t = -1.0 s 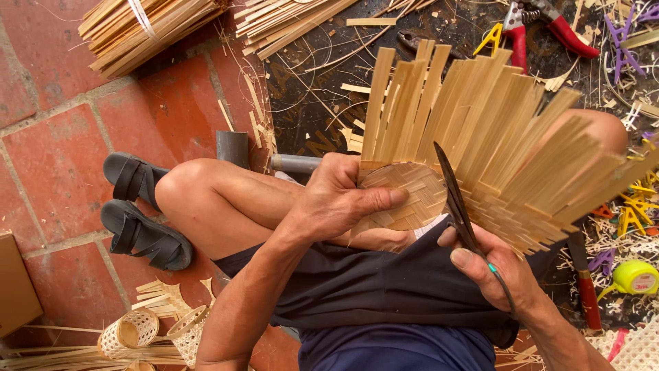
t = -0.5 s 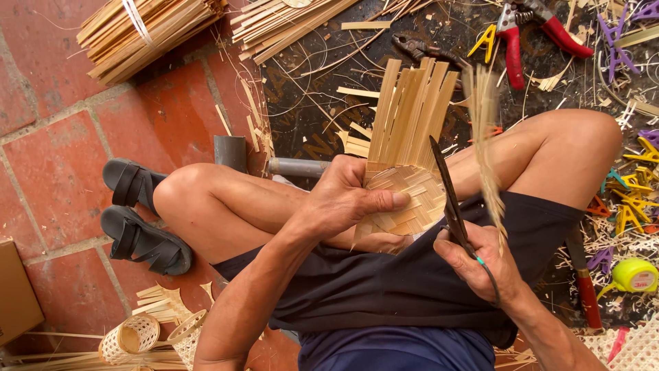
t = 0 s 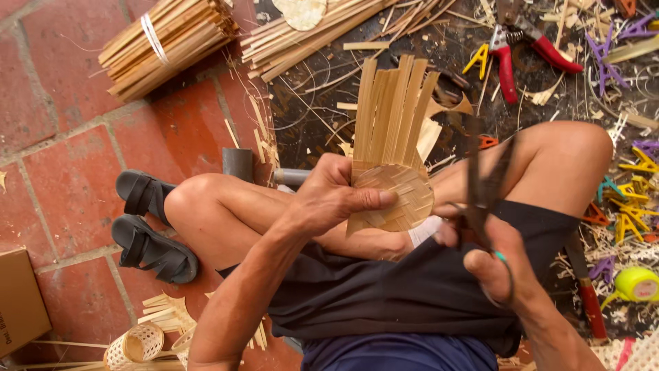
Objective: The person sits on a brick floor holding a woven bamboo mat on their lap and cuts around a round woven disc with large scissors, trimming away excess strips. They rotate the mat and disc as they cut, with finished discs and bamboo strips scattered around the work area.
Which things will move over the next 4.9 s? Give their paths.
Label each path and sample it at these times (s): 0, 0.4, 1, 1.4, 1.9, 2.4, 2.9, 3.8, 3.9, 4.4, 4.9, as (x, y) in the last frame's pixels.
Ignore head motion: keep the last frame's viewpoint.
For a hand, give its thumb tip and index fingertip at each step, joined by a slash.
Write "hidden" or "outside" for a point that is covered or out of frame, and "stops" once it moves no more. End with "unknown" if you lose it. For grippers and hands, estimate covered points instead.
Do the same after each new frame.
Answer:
large black scissors: (478, 211) (447, 234) (445, 239) (444, 234) (440, 231) (437, 224) (475, 208) (540, 173) (537, 172) (473, 166) (425, 184)
round woven bamboo disc: (393, 197) (396, 205) (392, 214) (392, 219) (392, 232) (390, 224) (358, 196) (415, 145) (408, 146) (365, 133) (375, 152)
woven bamboo mat with loose strip ends: (390, 142) (407, 152) (407, 167) (408, 173) (410, 189) (409, 182) (366, 147) (458, 120) (454, 118) (412, 101) (419, 128)
left hand: (393, 198)/(404, 181) (396, 203)/(406, 194) (393, 213)/(401, 202) (396, 222)/(400, 213) (392, 235)/(395, 227) (389, 229)/(394, 220) (364, 196)/(372, 185) (413, 168)/(420, 138) (420, 153)/(421, 136) (369, 127)/(367, 108) (386, 148)/(387, 134)
right hand: (472, 253)/(443, 212) (462, 270)/(427, 241) (444, 267)/(428, 251) (450, 261)/(430, 248) (448, 266)/(447, 249) (448, 260)/(434, 241) (460, 232)/(451, 217) (445, 165)/(462, 157) (438, 166)/(458, 157) (425, 184)/(429, 159) (401, 212)/(406, 200)

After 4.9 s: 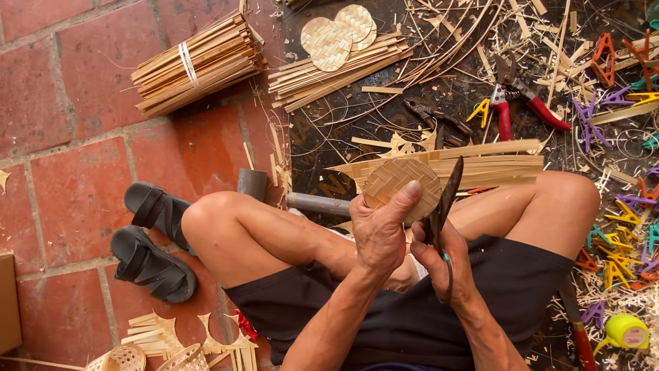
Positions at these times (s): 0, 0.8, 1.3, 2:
large black scissors: (439, 222) (446, 227) (451, 227) (459, 230)
round woven bamboo disc: (402, 190) (402, 199) (406, 208) (411, 215)
woven bamboo mat with loose strip ends: (443, 172) (437, 185) (430, 197) (430, 204)
left hand: (413, 186)/(413, 175) (414, 199)/(417, 187) (416, 213)/(422, 198) (421, 223)/(429, 205)
right hand: (417, 246)/(419, 235) (428, 256)/(422, 239) (441, 262)/(447, 251) (452, 269)/(443, 248)

